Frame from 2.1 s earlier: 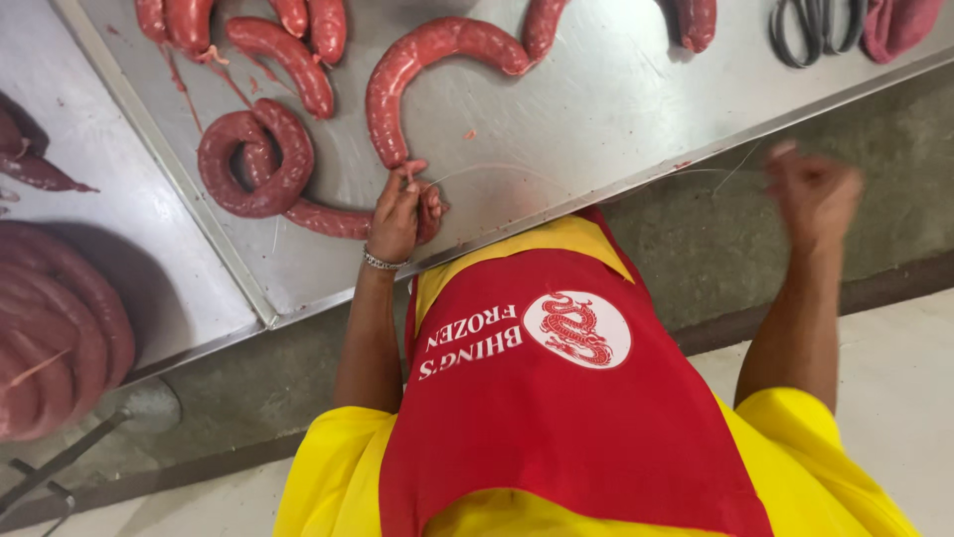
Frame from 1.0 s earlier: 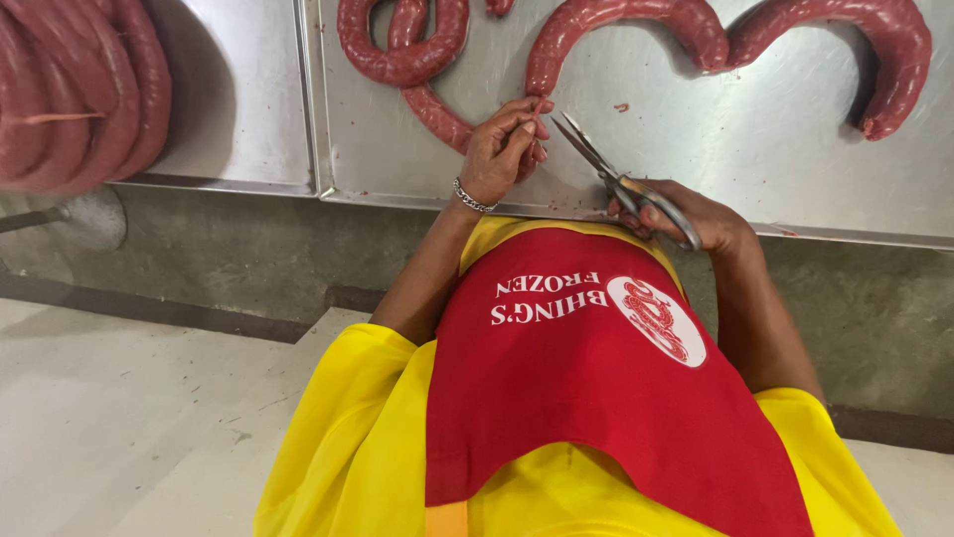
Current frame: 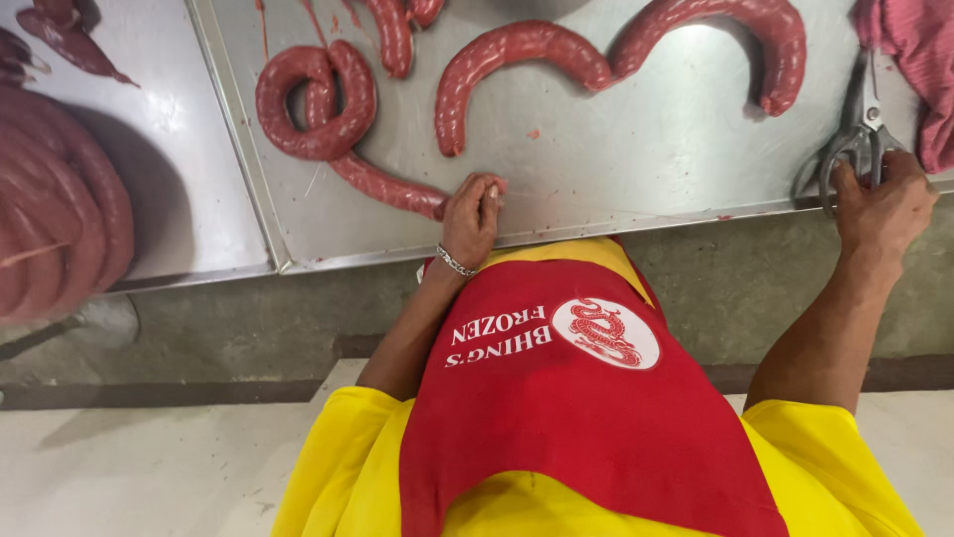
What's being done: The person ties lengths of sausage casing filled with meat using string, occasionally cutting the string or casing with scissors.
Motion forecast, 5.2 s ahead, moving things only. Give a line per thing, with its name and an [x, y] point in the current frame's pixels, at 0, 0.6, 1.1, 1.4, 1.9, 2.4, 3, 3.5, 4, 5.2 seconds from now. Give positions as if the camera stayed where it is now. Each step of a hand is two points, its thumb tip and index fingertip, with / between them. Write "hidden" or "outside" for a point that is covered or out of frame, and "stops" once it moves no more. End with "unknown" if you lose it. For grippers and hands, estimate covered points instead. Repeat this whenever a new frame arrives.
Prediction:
metal scissors: [869, 127] [851, 181] stops
two-link sausage pair: [611, 72] [648, 91] [909, 144] outside hidden hidden hidden hidden hidden hidden
long single sausage: [325, 131] [345, 105] [353, 109] [355, 114] [367, 110] [368, 90] [335, 112] [325, 135] [351, 142] [328, 141]
thin white string: hidden hidden hidden [584, 216] [595, 219] [595, 203] [591, 234] [586, 264] [521, 199] [502, 207]
left hand: [491, 187]/[498, 185] [491, 175]/[501, 170] [496, 171]/[504, 168] [499, 171]/[506, 168] [509, 169]/[518, 166] [521, 168]/[529, 166] [467, 187]/[475, 186] [442, 171]/[450, 182] [529, 234]/[531, 199] [508, 220]/[522, 191]
right hand: [844, 183]/[873, 176] [637, 120]/[637, 103] [849, 199]/[849, 164] outside outside outside [577, 203]/[564, 195] [648, 288]/[645, 285] [533, 175]/[545, 190] [497, 214]/[508, 210]

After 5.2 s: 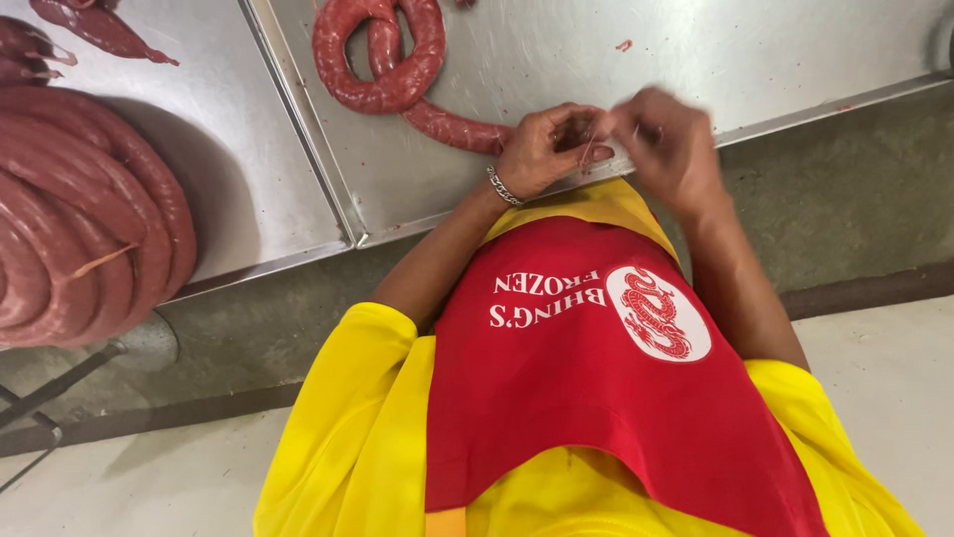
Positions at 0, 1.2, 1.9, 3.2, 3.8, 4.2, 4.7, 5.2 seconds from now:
long single sausage: [391, 90] [407, 85] [424, 78] [551, 174] [561, 154] [616, 124] [607, 133] [627, 127]
thin white string: [593, 142] [773, 153] [677, 144] [677, 144] hidden hidden hidden hidden
left hand: [595, 157]/[605, 122] [573, 130]/[577, 81] [364, 70]/[360, 64] [560, 201]/[520, 168] [518, 203]/[479, 179] [611, 153]/[579, 128] [614, 137]/[601, 129] [572, 167]/[543, 126]
right hand: [588, 151]/[597, 145] [833, 144]/[827, 146] [580, 155]/[551, 127] [598, 163]/[603, 144] [631, 135]/[646, 120] [778, 39]/[805, 34] [605, 141]/[619, 122] [674, 125]/[684, 120]

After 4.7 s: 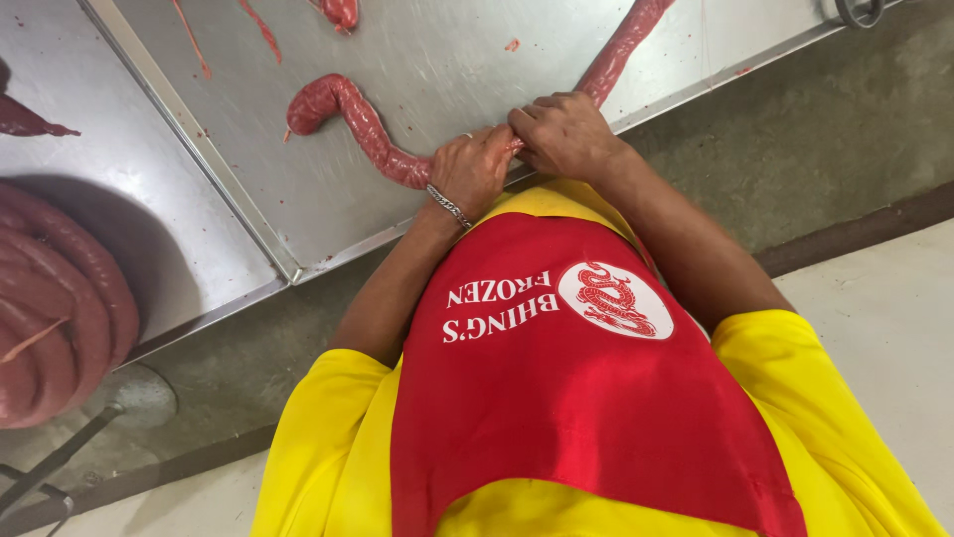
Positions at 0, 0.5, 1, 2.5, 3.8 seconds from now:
metal scissors: [860, 10] [860, 10] [860, 10] [860, 10] [825, 56]
long single sausage: [514, 143] [529, 138] [559, 109] [497, 143] [486, 141]
left hand: [520, 148]/[507, 141] [482, 187]/[445, 152] [473, 150]/[453, 100] [458, 183]/[440, 132] outside
right hand: [516, 150]/[525, 130] [578, 124]/[586, 118] [590, 103]/[620, 98] [516, 170]/[529, 130] [762, 180]/[722, 134]

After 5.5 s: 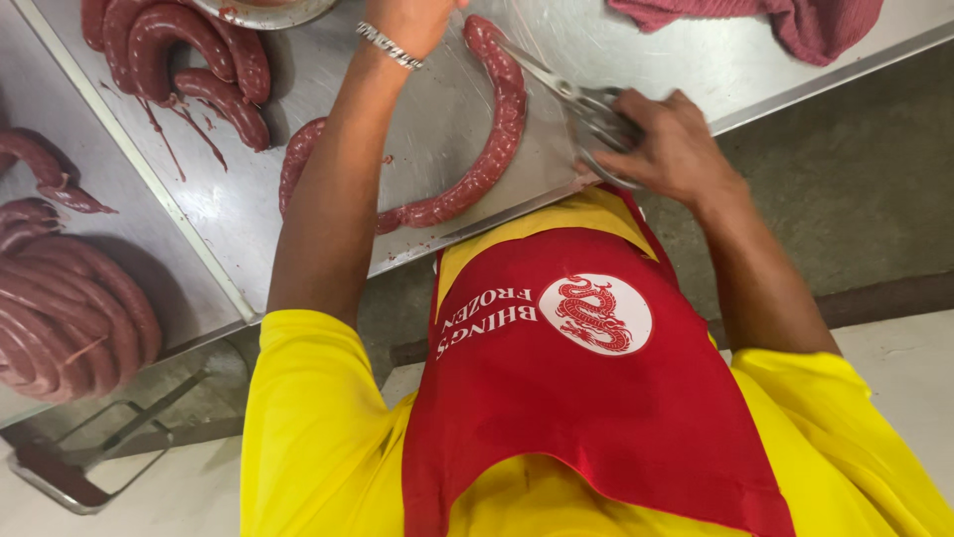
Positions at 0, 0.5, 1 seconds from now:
metal scissors: [574, 98] [810, 64] [631, 147]
thin white string: [499, 30] [464, 118] [421, 225]
left hand: [450, 4]/[444, 10] [562, 161]/[565, 154] [390, 237]/[400, 236]
right hand: [594, 163]/[621, 124] [823, 75]/[864, 27] [455, 219]/[454, 221]

